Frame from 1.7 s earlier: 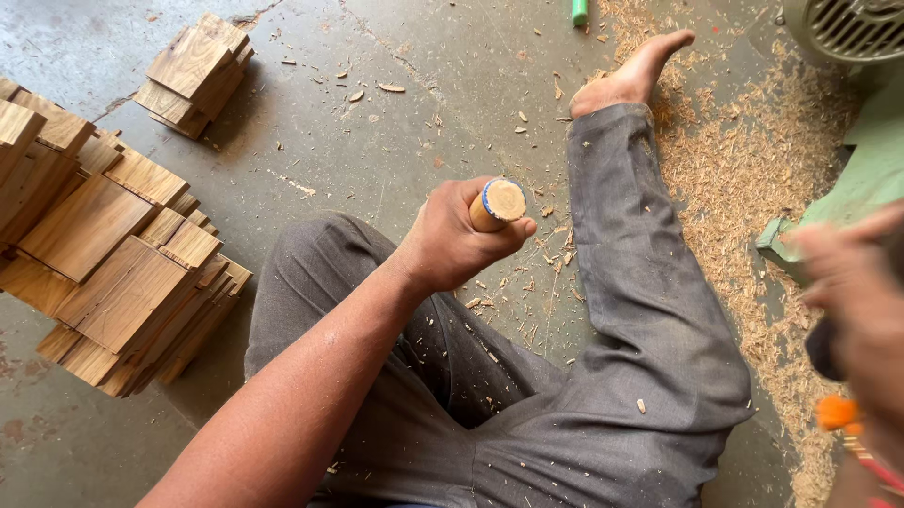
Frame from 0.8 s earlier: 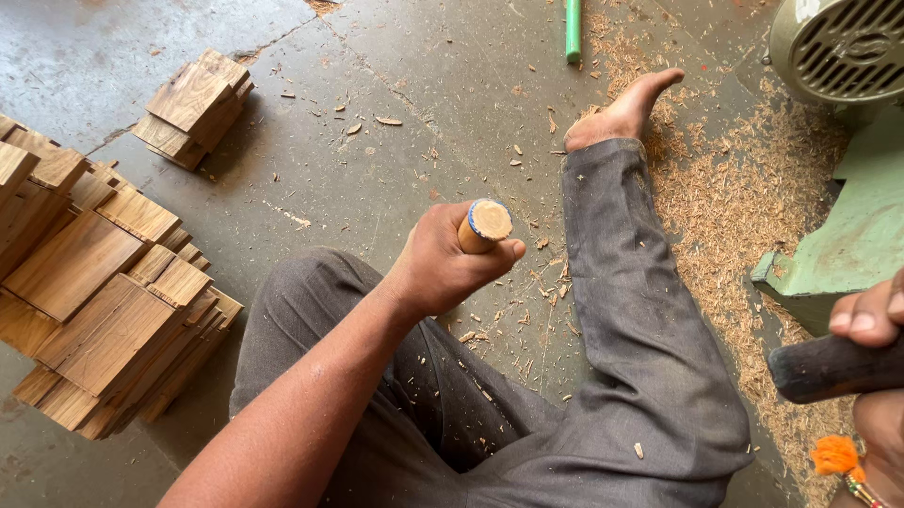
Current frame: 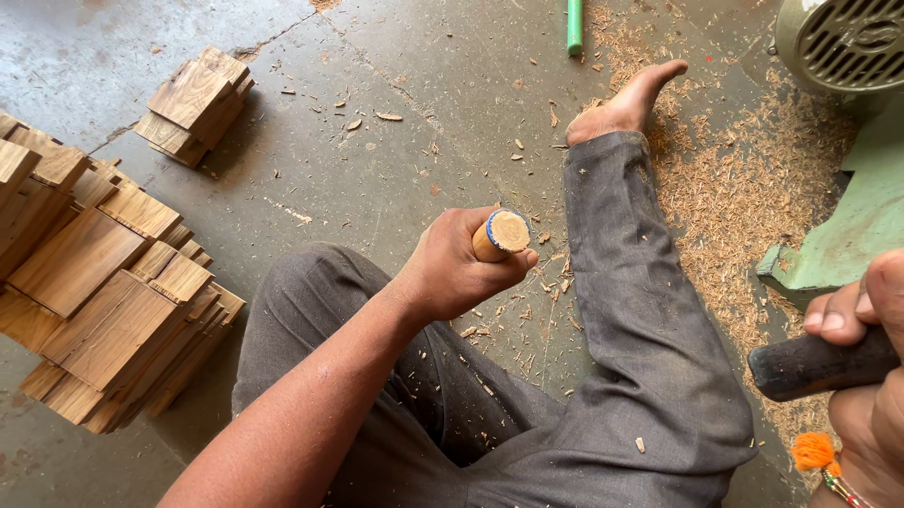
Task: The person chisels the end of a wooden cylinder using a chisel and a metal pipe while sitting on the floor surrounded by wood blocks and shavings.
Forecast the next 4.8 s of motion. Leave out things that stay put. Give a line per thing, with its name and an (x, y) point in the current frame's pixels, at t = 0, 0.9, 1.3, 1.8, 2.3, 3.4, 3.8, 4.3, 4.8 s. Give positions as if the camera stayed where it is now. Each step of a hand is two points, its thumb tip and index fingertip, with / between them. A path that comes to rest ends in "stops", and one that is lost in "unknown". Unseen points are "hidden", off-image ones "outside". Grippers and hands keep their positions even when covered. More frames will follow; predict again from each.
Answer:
wooden-handled chisel with blue bands: (494, 240) (497, 236) (484, 230) (490, 233) (485, 212) (493, 214) (508, 230) (499, 252) (493, 258)
dark metal pipe: (831, 363) (809, 372) (805, 373) (792, 370) (798, 361) (846, 313) (743, 279) (852, 315) (894, 281)
left hand: (535, 260)/(510, 258) (535, 256)/(512, 258) (525, 248)/(497, 251) (530, 252)/(503, 252) (524, 235)/(498, 237) (532, 236)/(508, 242) (537, 253)/(516, 251) (533, 274)/(512, 269) (524, 279)/(504, 269)
right hand: (879, 273)/(870, 325) (850, 287)/(868, 310) (842, 287)/(860, 310) (812, 289)/(836, 306) (796, 286)/(828, 300) (774, 286)/(807, 299) (685, 290)/(739, 259) (696, 291)/(732, 281) (746, 263)/(756, 275)

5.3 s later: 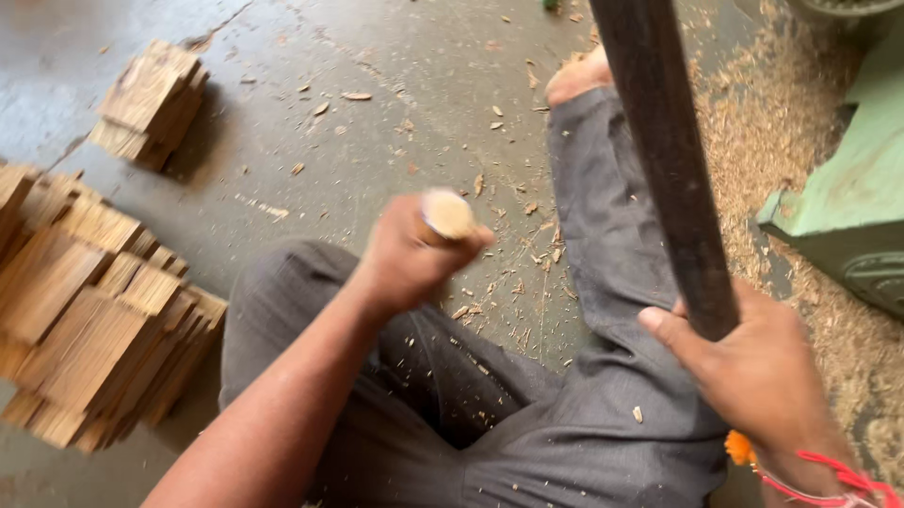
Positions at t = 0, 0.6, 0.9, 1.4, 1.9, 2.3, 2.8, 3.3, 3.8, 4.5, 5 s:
wooden-handled chisel with blue bands: (442, 220) (446, 192) (439, 210) (408, 221) (414, 225) (436, 148) (441, 190) (419, 162) (446, 146) (535, 198) (627, 223)
dark metal pipe: (667, 141) (632, 176) (703, 179) (491, 135) (522, 198) (555, 175) (597, 163) (622, 165) (628, 180) (648, 220) (662, 226)
left hand: (486, 234)/(463, 244) (492, 211)/(462, 221) (485, 229)/(456, 235) (461, 237)/(431, 242) (468, 244)/(438, 245) (468, 119)/(454, 137) (490, 210)/(457, 220) (458, 138)/(445, 155) (515, 139)/(490, 148) (566, 145)/(544, 167) (444, 284)/(405, 230)
right hand: (652, 320)/(688, 331) (632, 336)/(663, 337) (648, 298)/(681, 304) (630, 248)/(651, 245) (605, 296)/(630, 274) (589, 306)/(613, 290) (599, 284)/(621, 268) (606, 287)/(623, 274) (601, 294)/(619, 295) (598, 281)/(593, 253) (608, 267)/(597, 262)

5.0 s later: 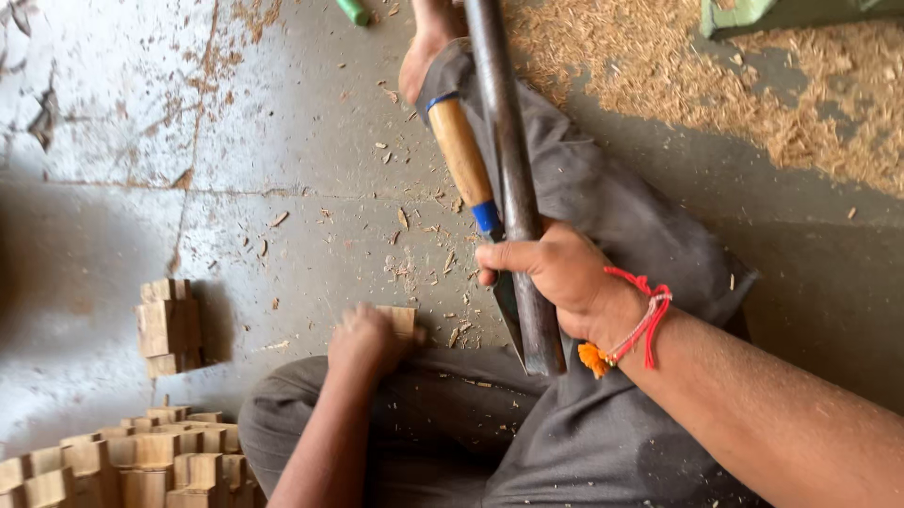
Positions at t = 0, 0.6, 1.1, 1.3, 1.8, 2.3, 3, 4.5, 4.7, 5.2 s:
wooden-handled chisel with blue bands: (477, 200) (485, 204) (478, 217) (482, 214) (477, 217) (472, 220) (471, 220) (477, 218) (476, 223) (476, 229)
dark metal pipe: (514, 176) (518, 188) (508, 203) (513, 201) (508, 207) (503, 207) (499, 204) (508, 205) (507, 210) (508, 216)
small notched wooden block: (397, 325) (346, 285) (389, 322) (406, 336) (398, 321) (349, 303) (405, 320) (409, 329) (407, 319) (404, 331)
left hand: (423, 332)/(369, 309) (369, 297)/(320, 279) (395, 334)/(377, 315) (399, 322)/(378, 325) (411, 330)/(370, 310) (364, 307)/(322, 284) (424, 328)/(370, 302) (422, 339)/(372, 305) (421, 323)/(375, 297) (427, 303)/(380, 291)

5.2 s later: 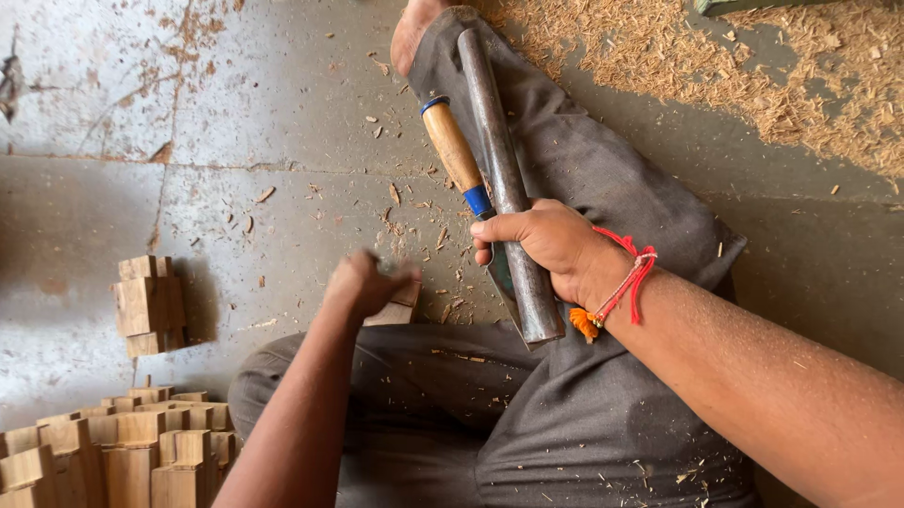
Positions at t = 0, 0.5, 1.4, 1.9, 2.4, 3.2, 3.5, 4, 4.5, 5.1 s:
wooden-handled chisel with blue bands: (473, 193) (443, 198) (312, 218) (305, 224) (314, 233) (319, 249) (315, 251) (313, 254) (313, 252) (319, 267)
dark metal pipe: (506, 181) (475, 173) (478, 182) (480, 189) (480, 192) (480, 195) (466, 182) (423, 126) (390, 133) (343, 220)
left hand: (421, 274)/(373, 263) (448, 159)/(448, 156) (358, 214)/(337, 232) (351, 219)/(335, 235) (358, 229)/(338, 241) (364, 242)/(343, 255) (359, 244)/(340, 257) (355, 245)/(339, 255) stops
right hand: (478, 229)/(477, 234) (461, 246)/(452, 238) (476, 243)/(472, 243) (475, 245)/(473, 243) (476, 250)/(474, 245) (474, 255)/(474, 251) (466, 267)/(472, 259) (432, 238)/(442, 210) (410, 250)/(412, 216) (470, 218)/(462, 180)

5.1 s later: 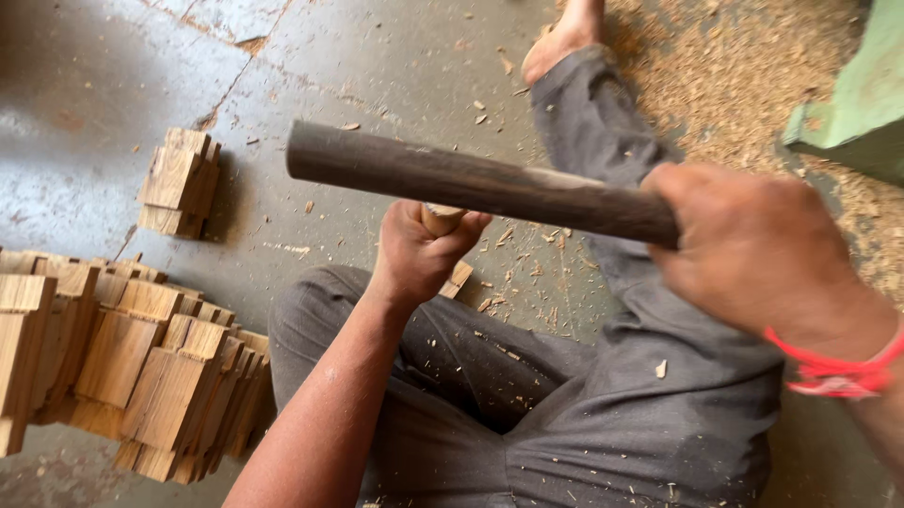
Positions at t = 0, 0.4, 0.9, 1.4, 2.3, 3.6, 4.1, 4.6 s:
wooden-handled chisel with blue bands: (441, 222) (432, 208) (434, 208) (432, 215) (419, 215) (451, 208) (466, 228) (457, 226)
dark metal pipe: (501, 188) (865, 90) (495, 151) (500, 141) (508, 122) (781, 151) (778, 155) (768, 152)
left hand: (487, 213)/(465, 218) (476, 212)/(449, 225) (472, 210)/(452, 220) (466, 225)/(455, 215) (459, 224)/(448, 220) (494, 220)/(475, 220) (506, 235)/(486, 231) (498, 233)/(472, 235)
right hand: (636, 233)/(650, 198) (709, 148)/(773, 110) (611, 207)/(641, 171) (589, 188)/(622, 138) (592, 214)/(624, 174) (728, 266)/(740, 270) (727, 267)/(742, 272) (719, 270)/(737, 271)

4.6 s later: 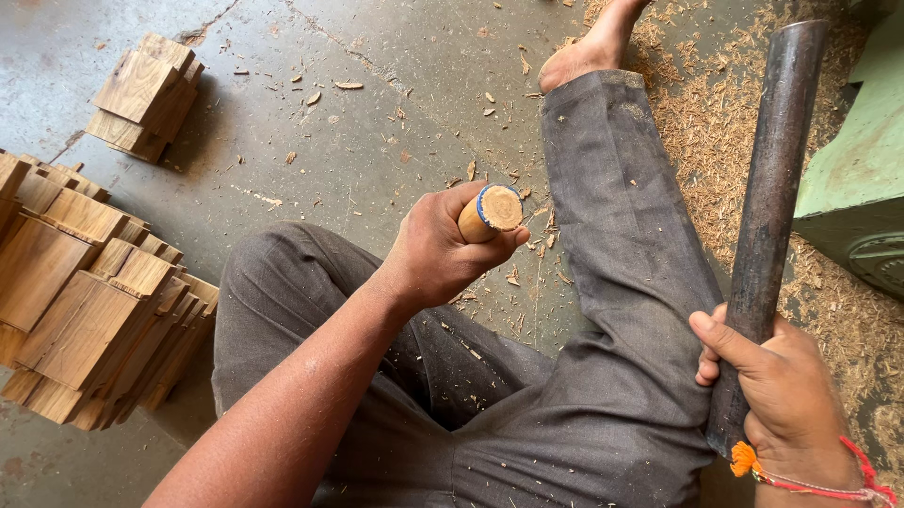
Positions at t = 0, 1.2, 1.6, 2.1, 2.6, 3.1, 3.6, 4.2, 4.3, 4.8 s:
wooden-handled chisel with blue bands: (484, 217) (462, 208) (465, 207) (469, 215) (460, 246) (466, 239) (525, 163) (546, 164) (548, 164) (538, 158)
dark metal pipe: (766, 226) (557, 200) (858, 305) (644, 115) (579, 184) (594, 181) (755, 199) (785, 353) (782, 344) (655, 201)
left hand: (525, 234)/(495, 230) (505, 227)/(484, 226) (506, 225)/(482, 224) (507, 238)/(487, 232) (501, 255)/(471, 249) (504, 251)/(478, 242) (567, 173)/(540, 162) (576, 177)/(549, 167) (575, 178)/(550, 168) (565, 178)/(539, 164)
right hand: (698, 319)/(710, 324) (646, 285)/(682, 261) (677, 255)/(723, 236) (670, 257)/(715, 233) (616, 288)/(642, 264) (638, 266)/(687, 235) (683, 303)/(701, 308) (744, 237)/(754, 235) (714, 223)/(728, 218) (670, 292)/(691, 283)

